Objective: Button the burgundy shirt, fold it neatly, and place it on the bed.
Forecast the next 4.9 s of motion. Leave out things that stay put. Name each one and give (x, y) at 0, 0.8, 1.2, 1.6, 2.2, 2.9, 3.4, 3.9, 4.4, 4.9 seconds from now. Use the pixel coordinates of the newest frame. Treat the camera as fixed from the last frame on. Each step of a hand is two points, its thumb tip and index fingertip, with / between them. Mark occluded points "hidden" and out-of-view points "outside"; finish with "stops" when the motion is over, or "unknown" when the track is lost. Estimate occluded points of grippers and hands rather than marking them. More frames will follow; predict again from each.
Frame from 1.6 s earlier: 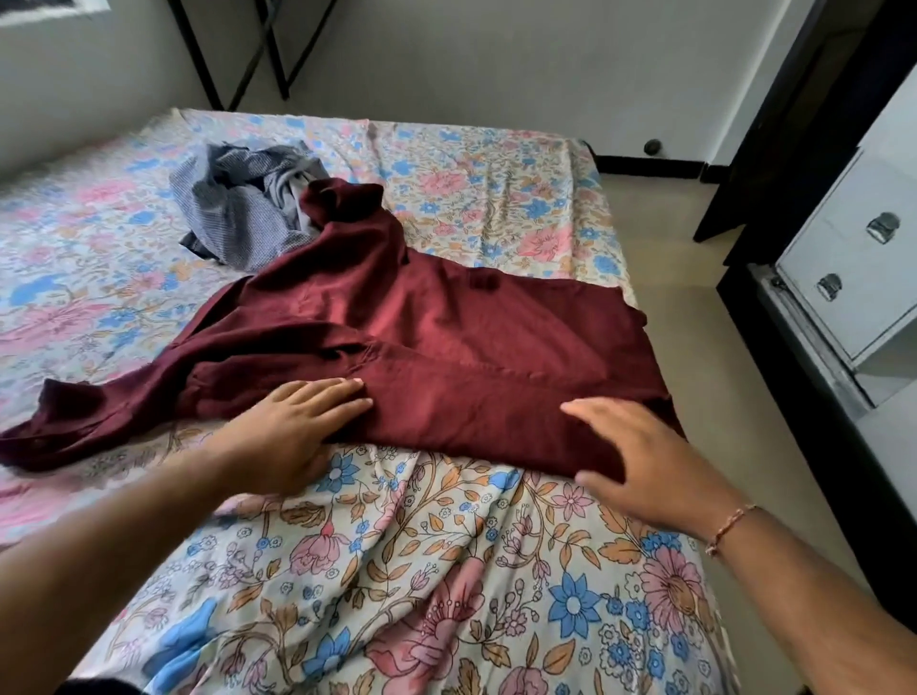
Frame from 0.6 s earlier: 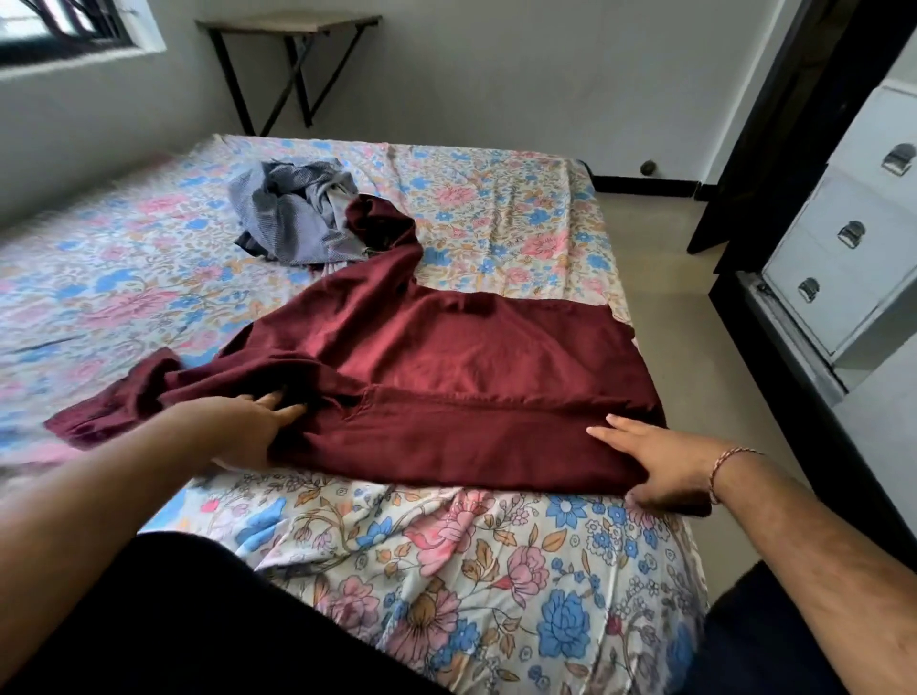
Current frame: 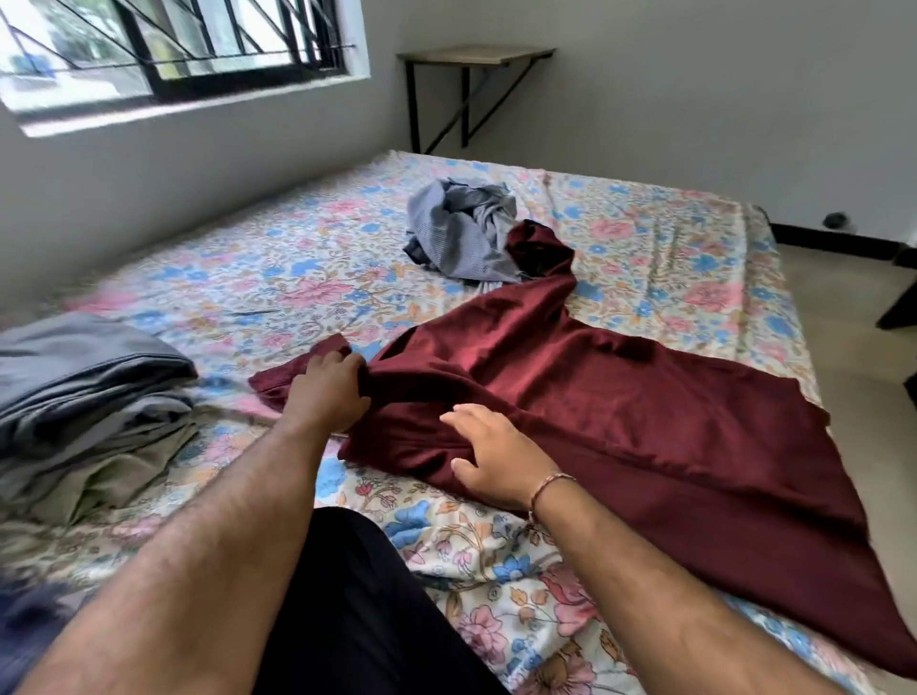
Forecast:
burgundy shirt: (573, 408) (592, 420) (591, 424) (585, 412) (579, 417) (593, 425) (591, 423) (589, 425) (580, 427) (596, 424)
left hand: (366, 402)/(360, 369) (437, 354)/(443, 356) (468, 409)/(464, 401) (436, 361)/(438, 366) (452, 373)/(450, 375) (465, 392)/(460, 398) (461, 395)/(446, 402) (462, 380)/(453, 391) (472, 399)/(460, 387) (579, 430)/(568, 431)
right hand: (459, 465)/(448, 415) (573, 422)/(565, 436) (536, 463)/(550, 446) (593, 426)/(593, 422) (626, 530)/(635, 526) (831, 507)/(815, 486) (779, 557)/(788, 546) (782, 525)/(777, 500) (783, 514)/(819, 470) (708, 491)/(707, 469)

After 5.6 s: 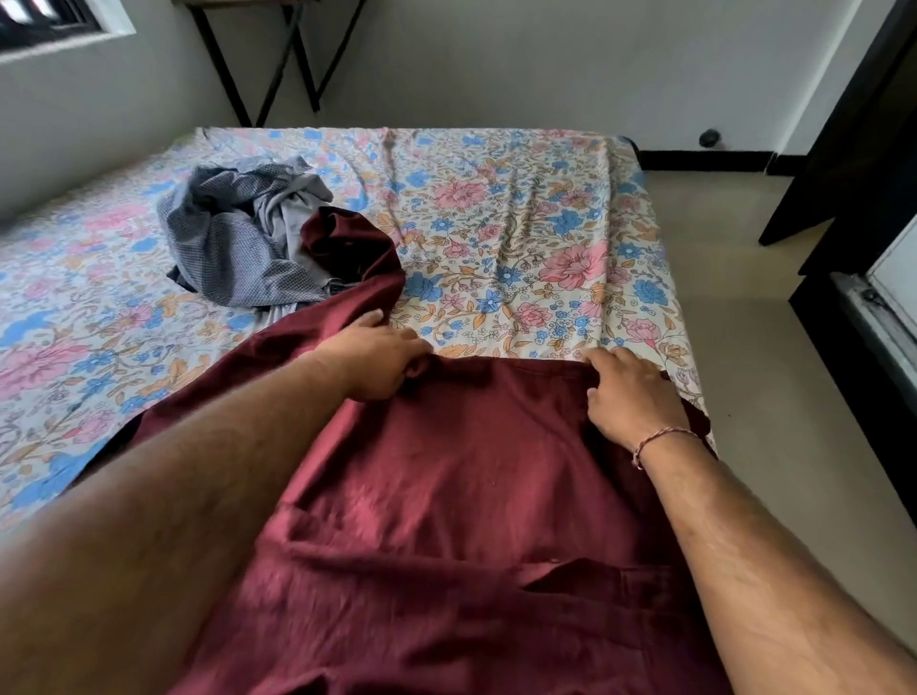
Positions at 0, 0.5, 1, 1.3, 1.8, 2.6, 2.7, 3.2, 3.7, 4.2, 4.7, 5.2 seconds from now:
burgundy shirt: (437, 509) (377, 542) (344, 621) (357, 609) (368, 576) (351, 599) (315, 573) (304, 527) (293, 530) (324, 561) (341, 570) (337, 581)
left hand: (401, 375)/(426, 354) (270, 361)/(261, 362) (203, 648)/(184, 598) (450, 609)/(462, 543) (698, 630)/(667, 516) (315, 581)/(323, 480) (214, 519)/(205, 442) (229, 491)/(185, 403) (191, 524)/(161, 410) (205, 515)/(202, 412) (254, 577)/(260, 457) (254, 542)/(288, 476)
right hand: (599, 392)/(587, 356) (667, 422)/(649, 393) outside/(676, 666) (657, 541)/(625, 510) (711, 499)/(735, 528) (417, 554)/(417, 496) (359, 487)/(370, 447) (355, 380)/(355, 336) (410, 326)/(396, 329) (496, 478)/(512, 436) (489, 421)/(492, 434) (685, 529)/(686, 530)

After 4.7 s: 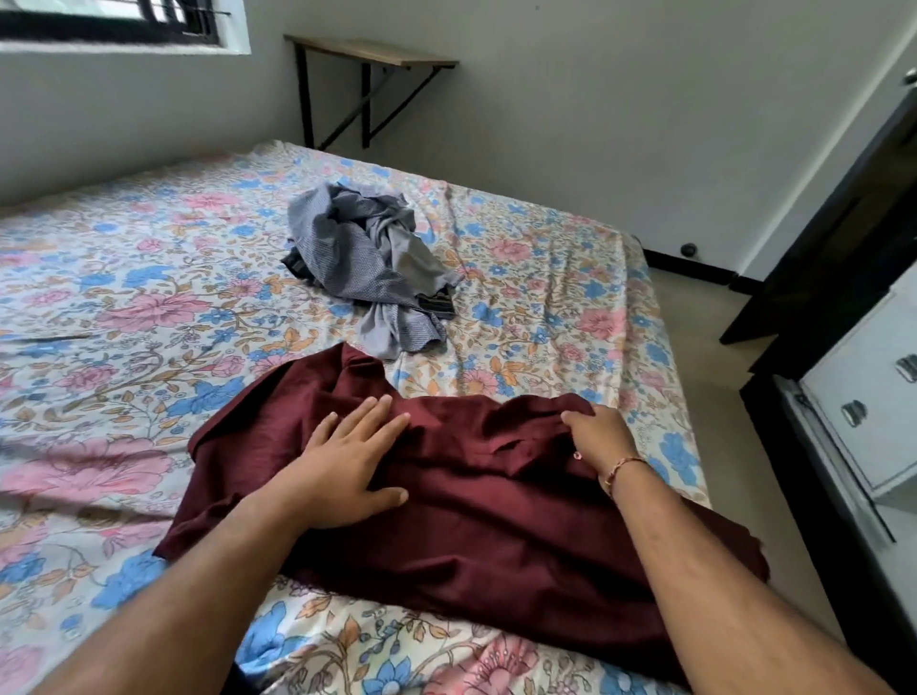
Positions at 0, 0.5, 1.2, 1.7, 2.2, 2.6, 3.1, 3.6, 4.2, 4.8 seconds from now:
burgundy shirt: (451, 502) (449, 508) (461, 510) (477, 520) (440, 509) (440, 508) (448, 515) (437, 509) (470, 513) (434, 499)
left hand: (405, 488)/(406, 408) (389, 470)/(412, 429) outside/(713, 552) (749, 572)/(687, 506) (506, 463)/(549, 461) (589, 482)/(568, 440) (605, 527)/(587, 529) (686, 586)/(622, 506) (617, 495)/(629, 487) (582, 531)/(546, 486)
right hand: (565, 415)/(563, 426) (698, 504)/(696, 508) (726, 547)/(727, 539) (714, 530)/(708, 506) (682, 553)/(679, 526) (658, 521)/(645, 502) (623, 522)/(596, 492) (609, 525)/(608, 510) (685, 503)/(663, 483) (574, 500)/(570, 478)

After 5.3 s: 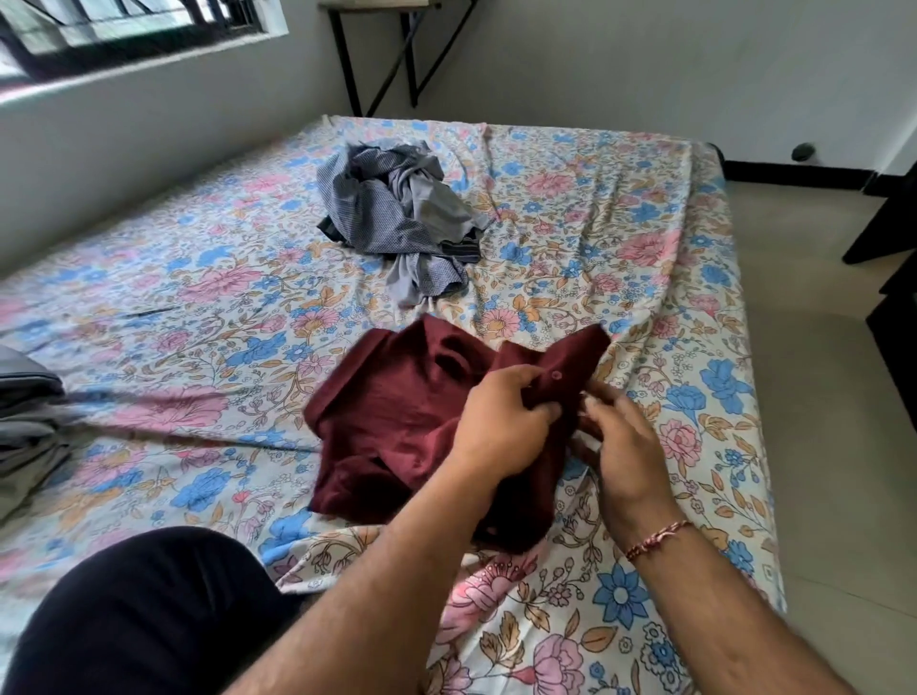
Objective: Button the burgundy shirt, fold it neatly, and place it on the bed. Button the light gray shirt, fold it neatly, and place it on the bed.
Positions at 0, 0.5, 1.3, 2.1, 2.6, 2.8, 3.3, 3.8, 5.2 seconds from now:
burgundy shirt: (444, 427) (469, 441) (451, 337) (381, 339) (95, 430) (119, 502) (138, 499) (131, 482) (131, 482)
light gray checked shirt: (398, 209) (398, 209) (398, 209) (398, 209) (398, 209) (398, 209) (398, 209) (398, 209) (428, 301)
left hand: (551, 413)/(558, 388) (411, 389)/(393, 359) (332, 357)/(388, 349) (292, 347)/(292, 334) outside outside outside (196, 274)/(235, 280) (408, 331)/(419, 321)
right hand: (587, 402)/(578, 384) (531, 443)/(537, 414) (419, 421)/(392, 367) (429, 386)/(407, 332) (88, 431)/(63, 375) (160, 483)/(88, 442) (143, 522)/(68, 476) (293, 330)/(300, 296) (426, 295)/(414, 313)

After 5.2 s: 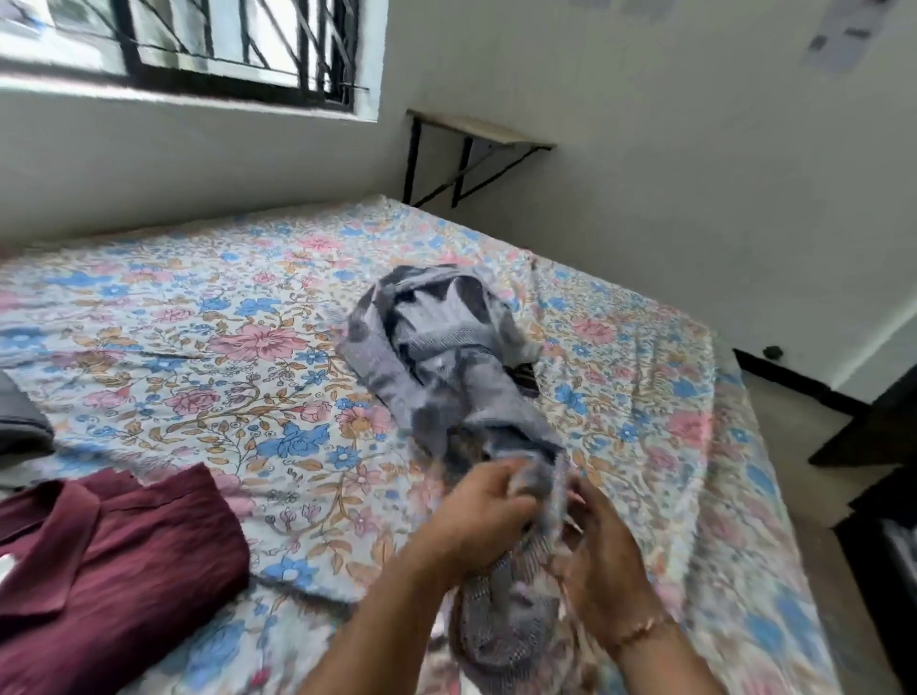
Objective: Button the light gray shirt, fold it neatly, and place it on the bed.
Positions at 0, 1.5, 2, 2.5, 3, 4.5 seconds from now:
light gray checked shirt: (473, 423) (509, 681) (596, 446) outside outside (799, 478)
left hand: (532, 510)/(546, 502) outside/(546, 679) outside unknown
right hand: (574, 483)/(538, 487) (558, 633)/(537, 574) outside unknown

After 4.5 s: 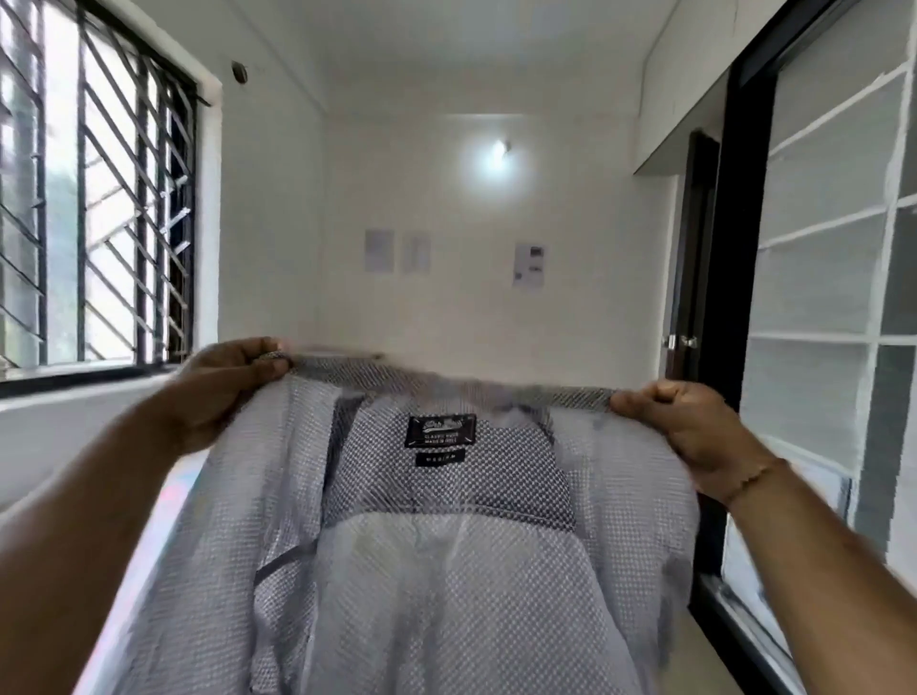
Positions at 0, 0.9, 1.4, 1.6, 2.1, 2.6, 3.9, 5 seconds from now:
light gray checked shirt: (430, 552) outside outside outside outside outside stops
left hand: (292, 378)/(291, 377) outside outside outside outside outside outside outside
right hand: (611, 411)/(623, 422) outside outside outside outside outside outside outside

